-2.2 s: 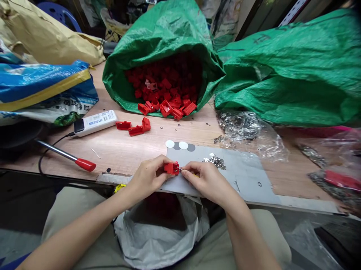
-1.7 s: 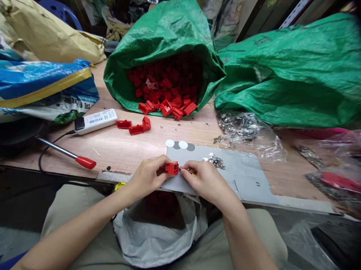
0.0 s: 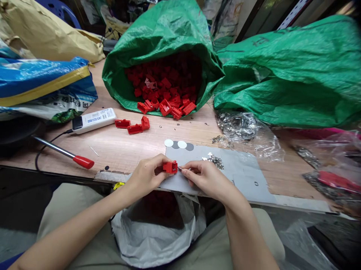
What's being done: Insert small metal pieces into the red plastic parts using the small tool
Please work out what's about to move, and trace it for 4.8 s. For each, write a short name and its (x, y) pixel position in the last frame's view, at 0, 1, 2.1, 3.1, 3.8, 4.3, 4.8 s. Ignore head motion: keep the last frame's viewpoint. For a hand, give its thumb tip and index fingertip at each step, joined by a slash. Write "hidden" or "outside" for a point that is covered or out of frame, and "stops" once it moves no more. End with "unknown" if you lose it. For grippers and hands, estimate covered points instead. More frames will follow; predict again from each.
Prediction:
red plastic housing: (171, 167) (171, 170) (156, 159) hidden hidden hidden hidden
red plastic housing: (135, 129) (135, 129) (135, 129) (135, 129) (171, 160) (166, 155) (167, 158)
small yellow-handled metal tool: (188, 171) (187, 171) (174, 170) (154, 129) (184, 165) (221, 138) (223, 140)
left hand: (170, 172)/(173, 168) (169, 171)/(171, 173) (156, 153)/(157, 161) (176, 238)/(171, 206) (172, 172)/(172, 162) (171, 162)/(170, 156) (172, 165)/(168, 156)
right hand: (182, 170)/(179, 175) (182, 170)/(180, 176) (168, 167)/(158, 152) (144, 130)/(147, 119) (177, 166)/(178, 168) (216, 139)/(212, 139) (219, 142)/(216, 143)

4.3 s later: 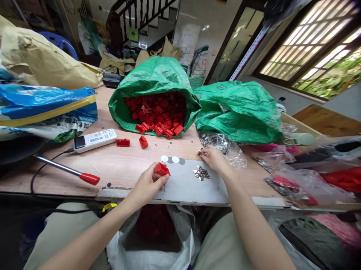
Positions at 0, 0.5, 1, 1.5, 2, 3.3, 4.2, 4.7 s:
red plastic housing: (162, 170) (163, 172) (162, 174) (164, 177) (163, 177) (165, 182) (165, 179) (165, 179)
small yellow-handled metal tool: (204, 153) (206, 155) (187, 165) (180, 172) (175, 170) (207, 170) (190, 170) (186, 170)
small metal clip: hidden (201, 155) (174, 166) (169, 169) hidden hidden hidden hidden
left hand: (169, 174)/(167, 169) (170, 176)/(166, 169) (167, 175)/(166, 168) (163, 174)/(169, 169) (164, 174)/(169, 168) (167, 182)/(171, 176) (168, 181)/(168, 173) (168, 182)/(168, 174)
right hand: (201, 154)/(198, 155) (203, 157)/(201, 158) (176, 164)/(176, 164) (171, 169)/(169, 163) (168, 171)/(166, 169) (199, 171)/(198, 174) (184, 170)/(180, 170) (180, 170)/(179, 174)

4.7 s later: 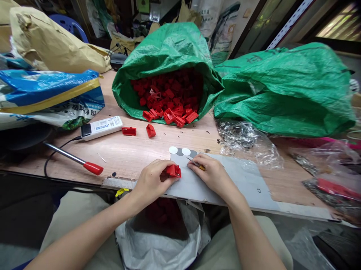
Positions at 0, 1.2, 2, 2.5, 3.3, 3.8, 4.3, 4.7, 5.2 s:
small yellow-handled metal tool: (198, 165) (191, 165) (192, 176) (192, 177) (191, 170) (190, 170) (192, 176) stops
right hand: (191, 164)/(190, 168) (183, 165)/(183, 165) (188, 177)/(179, 175) (187, 177)/(178, 175) (182, 172)/(184, 178) (182, 172)/(184, 177) (189, 173)/(183, 180) (188, 175)/(179, 175) (188, 177)/(179, 176)

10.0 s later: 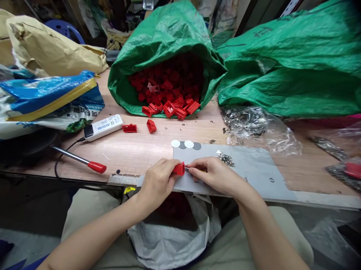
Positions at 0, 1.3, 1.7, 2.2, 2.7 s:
red plastic housing: (179, 170) (158, 161) (153, 162) (147, 155) hidden
small yellow-handled metal tool: (193, 170) (181, 174) (170, 178) (173, 158) (160, 125)
left hand: (176, 171)/(181, 167) (160, 154)/(161, 161) (155, 155)/(154, 161) (148, 148)/(147, 154) (186, 226)/(182, 202)
right hand: (190, 169)/(187, 175) (174, 170)/(158, 157) (173, 171)/(146, 162) (165, 153)/(167, 146) (147, 128)/(155, 125)

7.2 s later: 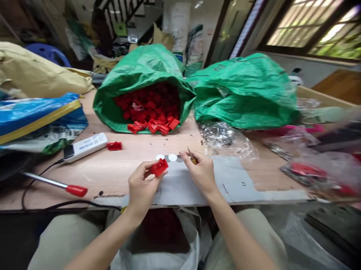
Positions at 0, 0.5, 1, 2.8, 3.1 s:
small yellow-handled metal tool: (192, 157) (177, 165) (172, 164) hidden hidden
right hand: (181, 153)/(179, 156) (167, 161)/(164, 164) (161, 165)/(165, 167) unknown

